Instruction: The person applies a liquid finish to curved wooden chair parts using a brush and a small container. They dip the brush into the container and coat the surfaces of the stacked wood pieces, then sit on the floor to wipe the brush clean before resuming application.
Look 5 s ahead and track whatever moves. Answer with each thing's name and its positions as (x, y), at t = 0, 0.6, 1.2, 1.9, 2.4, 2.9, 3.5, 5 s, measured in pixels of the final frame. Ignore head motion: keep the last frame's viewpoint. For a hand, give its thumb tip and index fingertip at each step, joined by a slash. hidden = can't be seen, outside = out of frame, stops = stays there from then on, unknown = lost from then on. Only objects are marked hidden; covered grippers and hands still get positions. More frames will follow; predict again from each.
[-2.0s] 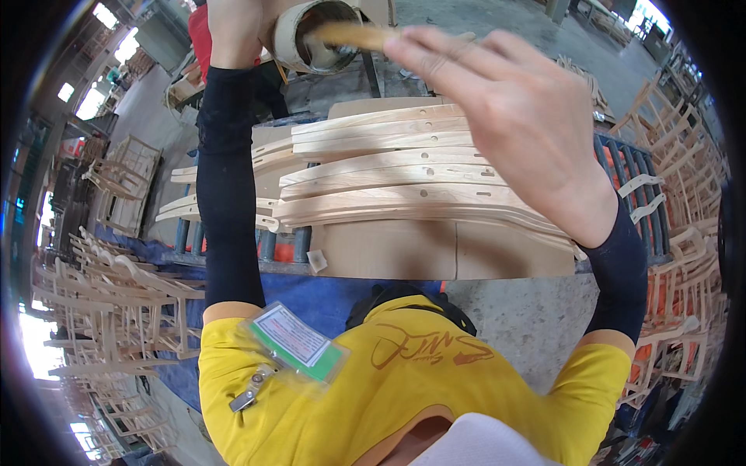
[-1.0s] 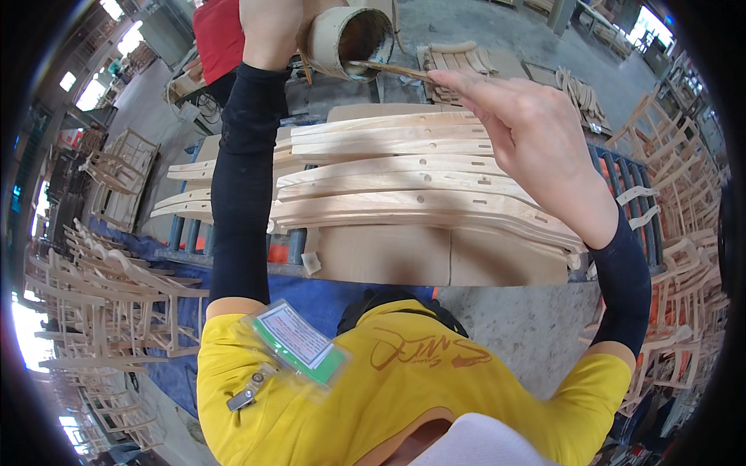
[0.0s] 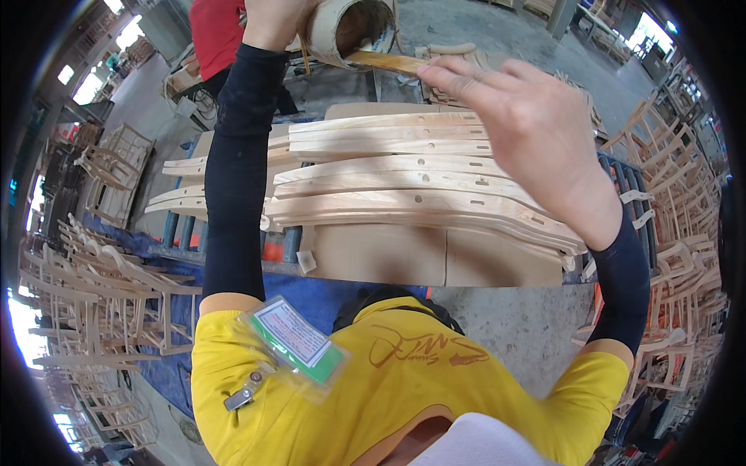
round glue cup with flat brown base: (350, 28) (353, 31) (366, 44) (352, 28) (350, 28) (311, 3) (192, 101) (423, 212)
flat wooden stirring paddle: (390, 63) (415, 38) (431, 75) (392, 46) (399, 65) (449, 122) (566, 301) (558, 274)
thin wooden applicator stick: (305, 56) (304, 50) (317, 63) (352, 62) (346, 65) hidden hidden (425, 140)
left hand: outside outside outside outside outside outside (166, 97)/(178, 87) (440, 149)/(443, 172)
right hand: (496, 99)/(434, 67) (517, 92)/(455, 49) (499, 99)/(466, 69) (470, 131)/(426, 81) (466, 151)/(432, 102) (481, 180)/(464, 142) (557, 299)/(555, 299) (512, 208)/(505, 205)

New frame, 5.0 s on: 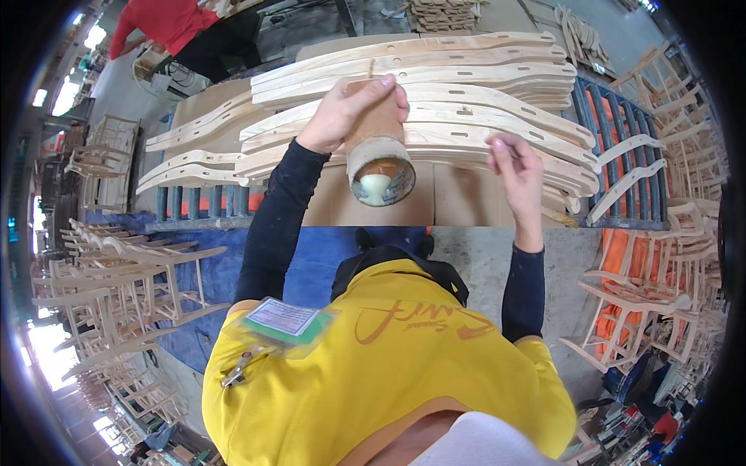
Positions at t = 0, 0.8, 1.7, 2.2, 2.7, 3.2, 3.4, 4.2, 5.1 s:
round glue cup with flat brown base: (379, 151) (379, 157) (313, 86) (272, 105) (290, 111) (376, 100) (437, 102) (496, 101) (464, 98)
thin wooden applicator stick: (372, 69) hidden (543, 121) (546, 194) (497, 220) (478, 178) (519, 169) (547, 180) (525, 172)
left hand: (390, 78)/(401, 103) (383, 65)/(408, 98) (256, 74)/(283, 63) (247, 111)/(253, 100) (271, 102)/(288, 93) (337, 57)/(366, 56) (408, 48)/(426, 54) (473, 41)/(479, 46) (431, 40)/(442, 44)
right hand: (496, 142)/(488, 138) (385, 138)/(382, 126) (526, 135)/(528, 133) (551, 183)/(542, 173) (504, 205)/(495, 197) (473, 171)/(473, 160) (506, 158)/(505, 150) (536, 167)/(533, 158) (515, 157)/(504, 159)

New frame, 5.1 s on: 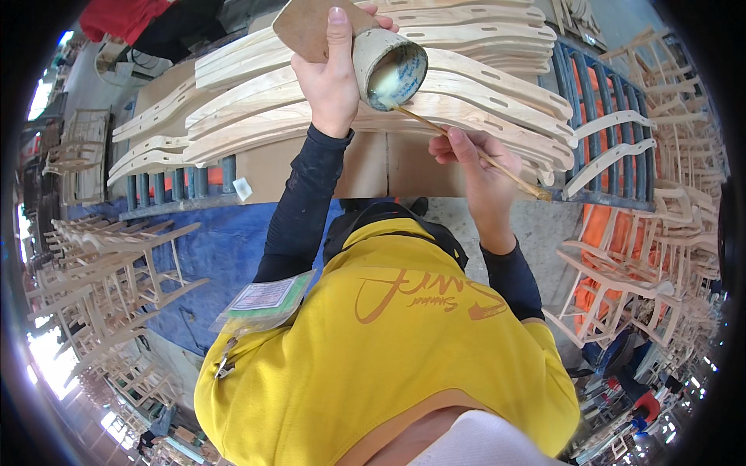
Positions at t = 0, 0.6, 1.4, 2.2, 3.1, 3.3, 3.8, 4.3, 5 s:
round glue cup with flat brown base: (385, 66) (371, 72) (382, 71) (403, 97) (369, 117) (365, 116) (354, 102) (341, 101) (340, 100)
thin wooden applicator stick: (469, 149) (459, 128) (460, 106) (582, 128) (593, 148) (592, 150) (586, 147) (586, 145) (582, 150)
left hand: (332, 6)/(359, 7) (322, 20)/(351, 17) (334, 26)/(364, 29) (367, 53)/(389, 57) (341, 71)/(368, 77) (337, 71)/(363, 77) (332, 67)/(353, 71) (322, 70)/(347, 75) (321, 70)/(347, 76)
right hand: (454, 132)/(444, 133) (446, 115)/(437, 115) (460, 99)/(451, 93) (568, 116)/(559, 111) (578, 142)/(582, 147) (578, 144)/(582, 149) (573, 140)/(575, 142) (573, 140)/(577, 142) (569, 145)/(574, 146)

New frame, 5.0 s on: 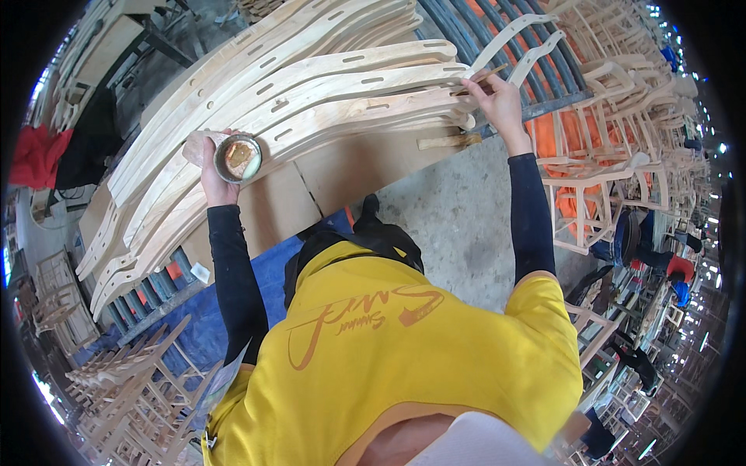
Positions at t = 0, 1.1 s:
round glue cup with flat brown base: (234, 157) (251, 100)
thin wooden applicator stick: (481, 78) (375, 129)
left hand: (205, 140)/(230, 132) (167, 55)/(219, 37)
right hand: (466, 81)/(472, 78) (349, 125)/(352, 114)

